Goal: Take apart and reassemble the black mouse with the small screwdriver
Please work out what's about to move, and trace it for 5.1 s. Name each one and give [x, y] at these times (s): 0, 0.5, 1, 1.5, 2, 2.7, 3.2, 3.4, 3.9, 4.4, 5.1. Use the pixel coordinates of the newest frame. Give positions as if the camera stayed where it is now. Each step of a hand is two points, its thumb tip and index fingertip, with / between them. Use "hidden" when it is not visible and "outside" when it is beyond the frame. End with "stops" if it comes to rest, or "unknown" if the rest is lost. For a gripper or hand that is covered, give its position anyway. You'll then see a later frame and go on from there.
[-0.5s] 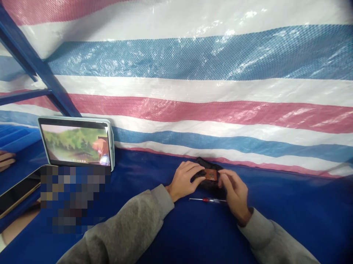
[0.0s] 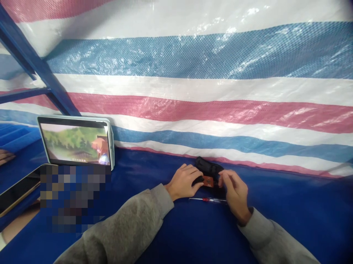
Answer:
black mouse top cover: [209, 166] [209, 166] [209, 166] [209, 166] [209, 166] [209, 166] [209, 167] [210, 168] [214, 164] [212, 174] [209, 179]
left hand: [204, 184]/[203, 177] [204, 183]/[204, 177] [203, 183]/[203, 177] [203, 182]/[204, 176] [205, 183]/[205, 176] [205, 183]/[205, 176] [205, 184]/[204, 178] [205, 184]/[204, 177] [205, 180]/[205, 170] [205, 179]/[209, 163] [208, 192]/[206, 161]
right hand: [224, 174]/[220, 175] [223, 175]/[219, 176] [224, 174]/[219, 175] [223, 174]/[218, 175] [223, 174]/[217, 176] [222, 174]/[217, 176] [218, 173]/[216, 168] [216, 174]/[213, 170] [218, 173]/[218, 168] [222, 173]/[218, 173] [210, 185]/[208, 170]

